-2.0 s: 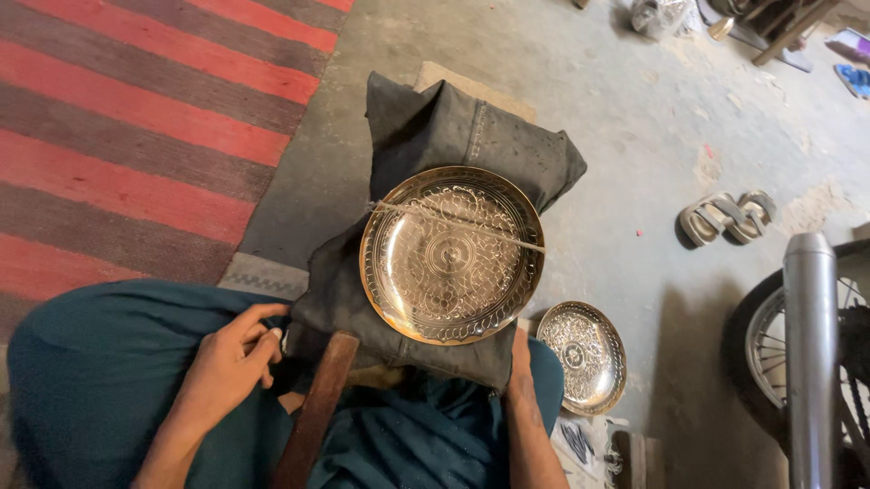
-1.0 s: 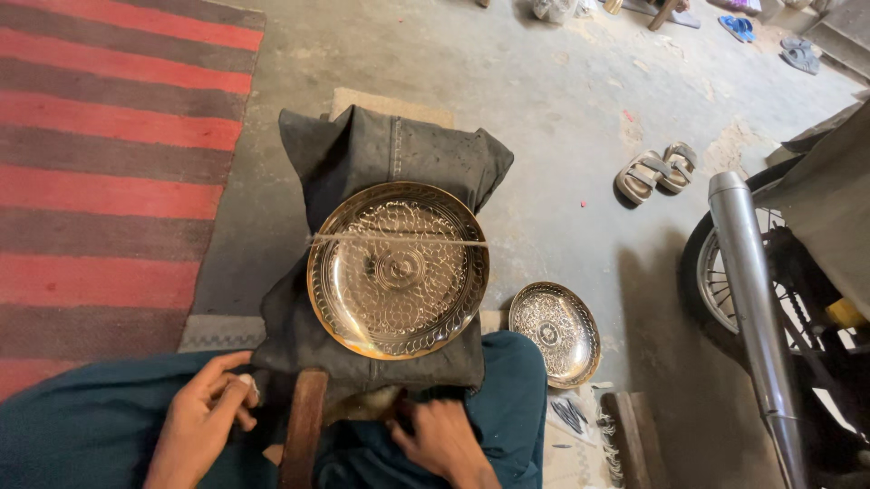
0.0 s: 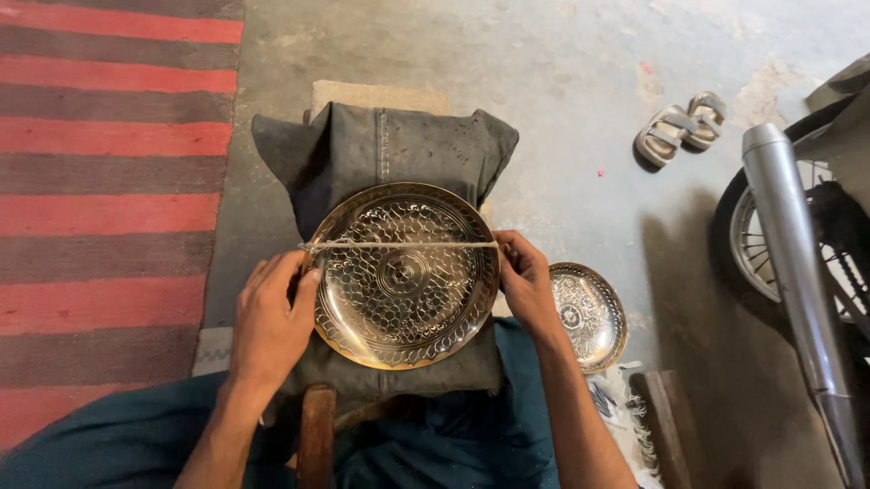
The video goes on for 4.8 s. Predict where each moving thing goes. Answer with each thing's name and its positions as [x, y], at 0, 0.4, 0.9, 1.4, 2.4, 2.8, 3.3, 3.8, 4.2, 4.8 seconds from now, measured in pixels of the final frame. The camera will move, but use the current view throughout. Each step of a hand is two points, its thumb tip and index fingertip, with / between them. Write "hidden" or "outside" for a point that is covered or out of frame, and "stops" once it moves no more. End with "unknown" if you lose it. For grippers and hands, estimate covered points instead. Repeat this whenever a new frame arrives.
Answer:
wooden mallet stick: [317, 451] [317, 451] [317, 451] [317, 451] [286, 444] [267, 390] [312, 302] [320, 263] [341, 258] [336, 252]
left hand: [314, 274]/[310, 263] [335, 339]/[322, 329] [334, 335]/[308, 304] [330, 333]/[307, 300] [318, 486]/[290, 436] [290, 420]/[267, 375] [293, 334]/[317, 250] [308, 257]/[359, 209] [324, 263]/[378, 208] [320, 252]/[382, 209]
right hand: [495, 248]/[482, 244] [478, 277]/[475, 259] [501, 295]/[495, 282] [540, 379]/[540, 375] [437, 281]/[441, 265] [431, 280]/[436, 262] [426, 279]/[433, 260] stops

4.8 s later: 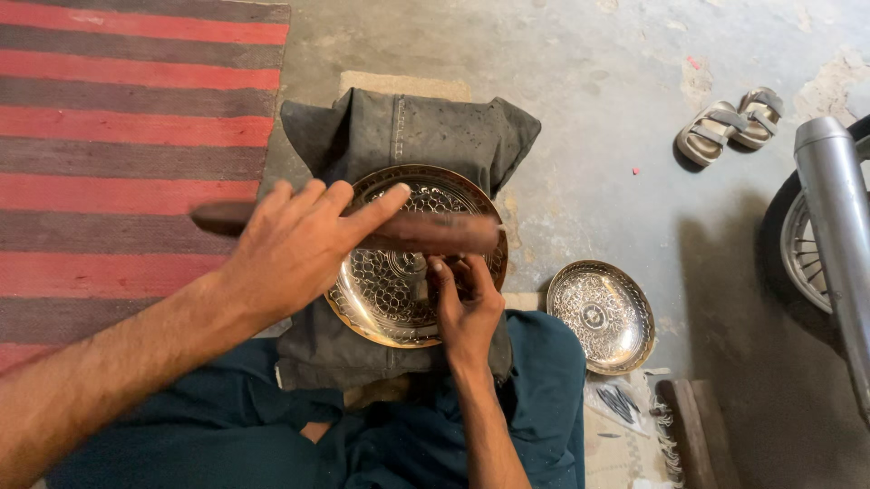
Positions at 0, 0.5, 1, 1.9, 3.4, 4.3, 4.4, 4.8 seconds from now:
wooden mallet stick: [348, 225] [326, 225] [352, 226] [323, 218] [332, 259] [336, 243] [314, 240] [312, 237]
left hand: [339, 231]/[397, 191] [336, 235]/[392, 198] [345, 229]/[390, 192] [329, 224]/[380, 189] [322, 296]/[356, 210] [330, 245]/[379, 204] stops

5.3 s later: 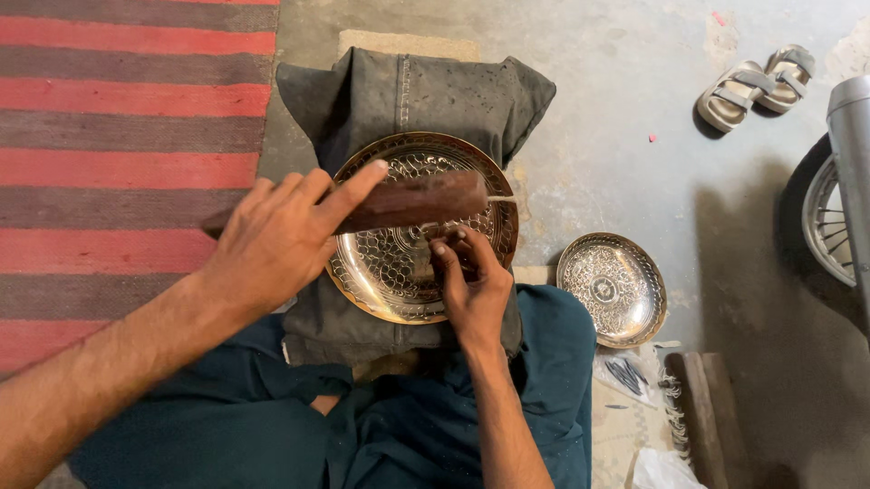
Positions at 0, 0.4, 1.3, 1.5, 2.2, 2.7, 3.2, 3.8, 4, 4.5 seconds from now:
wooden mallet stick: [351, 209] [349, 208] [321, 203] [342, 205] [324, 209] [334, 246] [323, 224] [318, 225] [317, 225] [331, 229]
left hand: [337, 221]/[379, 172] [335, 219]/[375, 171] [321, 209]/[375, 164] [332, 232]/[373, 160] [332, 211]/[387, 164] [324, 283]/[352, 200] [322, 239]/[364, 177] [331, 229]/[376, 185] [333, 226]/[376, 186] [339, 235]/[374, 181]

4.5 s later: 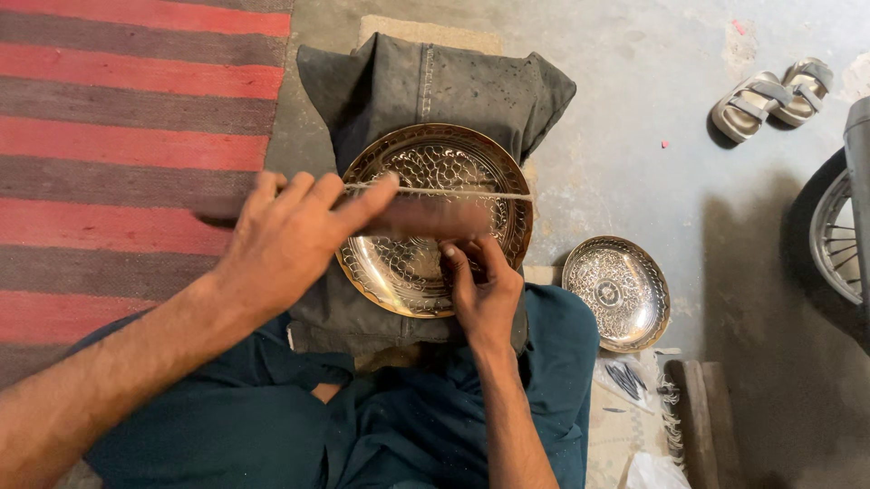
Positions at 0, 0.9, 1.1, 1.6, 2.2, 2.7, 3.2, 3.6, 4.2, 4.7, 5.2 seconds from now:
wooden mallet stick: [344, 216] [340, 209] [337, 207] [344, 207] [334, 208] [308, 344] [349, 393] stops
twine string: [435, 192] [435, 192] [435, 192] [435, 192] [435, 192] [435, 192] [435, 192] [435, 192] [441, 232] [455, 200] [439, 173]
small metal engraving chisel: [461, 243] [458, 242] [456, 241] [459, 231] [460, 240] [576, 258] [555, 240] [546, 236] hidden hidden hidden
left hand: [348, 223]/[387, 171] [337, 219]/[382, 169] [330, 222]/[379, 170] [328, 231]/[371, 167] [330, 208]/[391, 167] [321, 395]/[299, 329] [337, 342]/[321, 316] [370, 275]/[352, 269] [358, 202]/[344, 203] [352, 177]/[353, 169] [345, 177]/[354, 164]
right hand: [452, 249]/[459, 236] [450, 246]/[454, 229] [449, 247]/[456, 225] [454, 242]/[460, 222] [452, 245]/[458, 221] [581, 258]/[591, 251] [551, 239]/[553, 230] [537, 230]/[539, 221] [553, 254]/[545, 251] [558, 213]/[555, 210] [537, 197]/[526, 190]

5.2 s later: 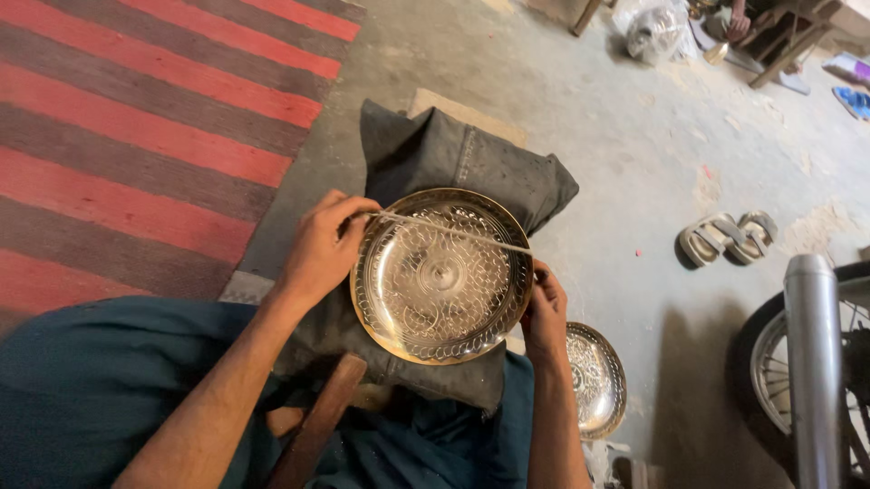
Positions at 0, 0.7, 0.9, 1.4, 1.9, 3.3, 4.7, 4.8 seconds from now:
wooden mallet stick: [317, 427] [317, 427] [317, 427] [302, 433] [318, 341] [425, 240] [414, 236] [390, 228]
small metal engraving chisel: hidden hidden [569, 337] [473, 288] [470, 284] [466, 279] stops
left hand: [365, 213]/[375, 204] [335, 229]/[336, 223] [271, 379]/[271, 362] [308, 482]/[290, 409] [305, 378]/[301, 326] [380, 248]/[434, 203] [376, 236]/[421, 201] [373, 229]/[419, 205]
right hand: [528, 273]/[519, 264] [536, 281]/[529, 286] [567, 329]/[562, 318] [476, 295]/[487, 278] [465, 290]/[473, 275] [456, 286]/[474, 269] [456, 286]/[471, 272] [454, 287]/[464, 273]

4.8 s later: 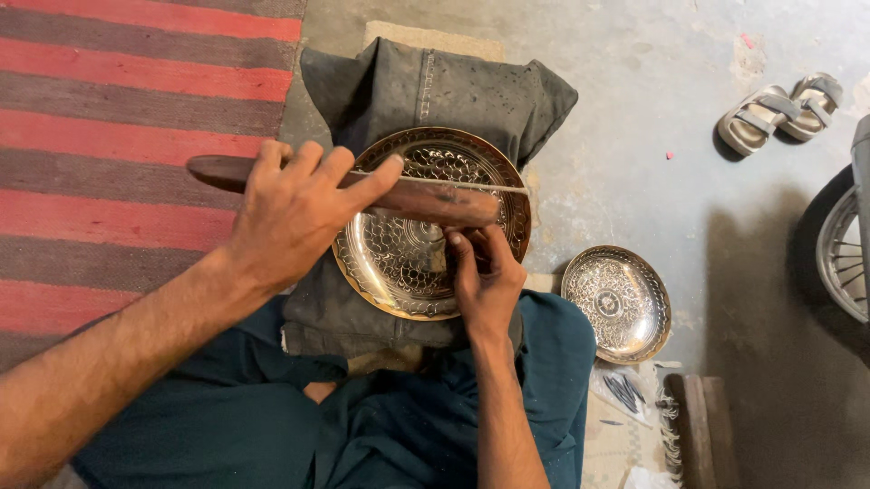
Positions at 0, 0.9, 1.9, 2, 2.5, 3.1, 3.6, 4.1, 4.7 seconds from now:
wooden mallet stick: [347, 190] [357, 192] [356, 186] [349, 184] [363, 227] [343, 210] [339, 209] [371, 208] [356, 207]
left hand: [354, 194]/[394, 157] [358, 192]/[404, 151] [358, 184]/[406, 143] [354, 183]/[405, 151] [354, 258]/[381, 178] [339, 218]/[388, 166] [346, 210]/[396, 172] stops

